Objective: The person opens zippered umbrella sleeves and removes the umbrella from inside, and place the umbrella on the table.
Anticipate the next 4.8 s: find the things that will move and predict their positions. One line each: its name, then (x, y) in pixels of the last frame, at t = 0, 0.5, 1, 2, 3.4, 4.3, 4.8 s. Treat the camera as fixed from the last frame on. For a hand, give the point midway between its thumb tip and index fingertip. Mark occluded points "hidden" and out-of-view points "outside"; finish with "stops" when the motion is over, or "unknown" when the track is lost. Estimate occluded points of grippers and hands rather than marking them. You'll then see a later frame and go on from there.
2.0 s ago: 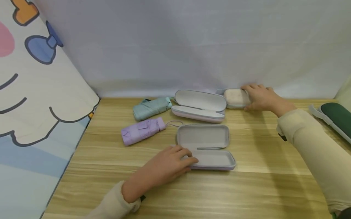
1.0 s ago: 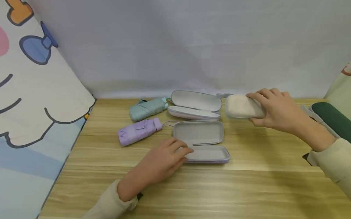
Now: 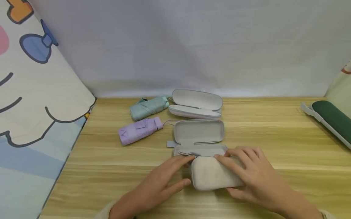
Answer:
beige zippered umbrella case: (222, 173) (214, 187) (206, 194) (208, 197) (206, 193) (206, 194) (205, 197)
left hand: (190, 164) (184, 169) (180, 173) (176, 178) (170, 197) (178, 207) (175, 201)
right hand: (214, 167) (205, 182) (199, 188) (199, 191) (198, 188) (197, 188) (201, 190)

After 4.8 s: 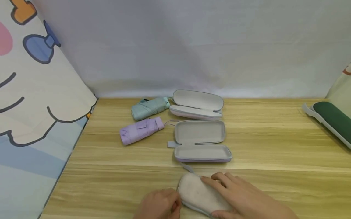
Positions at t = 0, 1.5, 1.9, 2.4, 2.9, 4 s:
beige zippered umbrella case: (206, 198) (203, 197) (203, 197) (203, 197) (203, 198) (199, 202)
left hand: (176, 201) (193, 214) (184, 208) (178, 198) (179, 194) (187, 180)
right hand: (201, 190) (196, 192) (198, 191) (203, 191) (198, 197) (198, 199)

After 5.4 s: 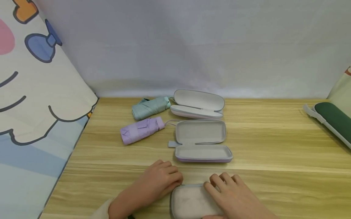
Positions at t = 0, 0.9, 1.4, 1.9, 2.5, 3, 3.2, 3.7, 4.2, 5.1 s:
beige zippered umbrella case: (202, 202) (208, 197) (208, 196) (208, 197) (205, 198) (204, 196) stops
left hand: (178, 179) (175, 179) (171, 189) (172, 203) (176, 201) (176, 193) (177, 190) (178, 189) (179, 196) (193, 212)
right hand: (200, 196) (205, 192) (206, 191) (205, 190) (204, 191) (201, 196) (198, 198) (196, 199) stops

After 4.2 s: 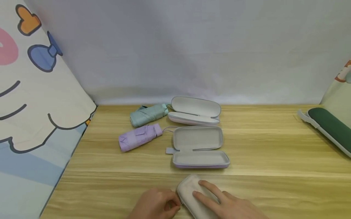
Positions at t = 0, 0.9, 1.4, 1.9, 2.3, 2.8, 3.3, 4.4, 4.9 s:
beige zippered umbrella case: (200, 201) (200, 201) (200, 201) (200, 201) (200, 201) (196, 203) (195, 203) (203, 206) (205, 207)
left hand: (177, 202) outside unknown
right hand: (193, 205) (193, 206) (193, 206) (194, 202) (195, 201) (195, 201) (196, 201) (208, 212) outside

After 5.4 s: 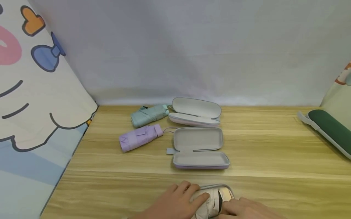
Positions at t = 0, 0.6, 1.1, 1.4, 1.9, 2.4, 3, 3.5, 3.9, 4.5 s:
beige zippered umbrella case: (208, 208) (208, 208) (208, 209) (208, 209) (210, 211) (228, 205) (250, 198) (262, 155) (256, 135) (252, 121)
beige folded umbrella: (206, 204) (206, 204) (206, 204) (205, 203) (192, 197) (176, 188) (167, 185) (160, 183) (154, 179) (148, 176)
left hand: (203, 204) (205, 205) (207, 202) (203, 197) (184, 194) (168, 186) (159, 183) (152, 183) (147, 180) (143, 176)
right hand: (215, 217) (216, 216) outside outside (219, 218) unknown

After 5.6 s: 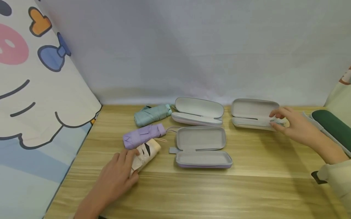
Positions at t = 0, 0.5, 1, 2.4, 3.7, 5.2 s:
dark green zippered umbrella case: (334, 129) (334, 129) (333, 128) (318, 131) (258, 158) (222, 184)
left hand: (137, 159) (136, 158) (134, 158) (141, 155) (171, 166) (193, 194)
right hand: (262, 121) (288, 112) (316, 116) (307, 125) (245, 162) (211, 186)

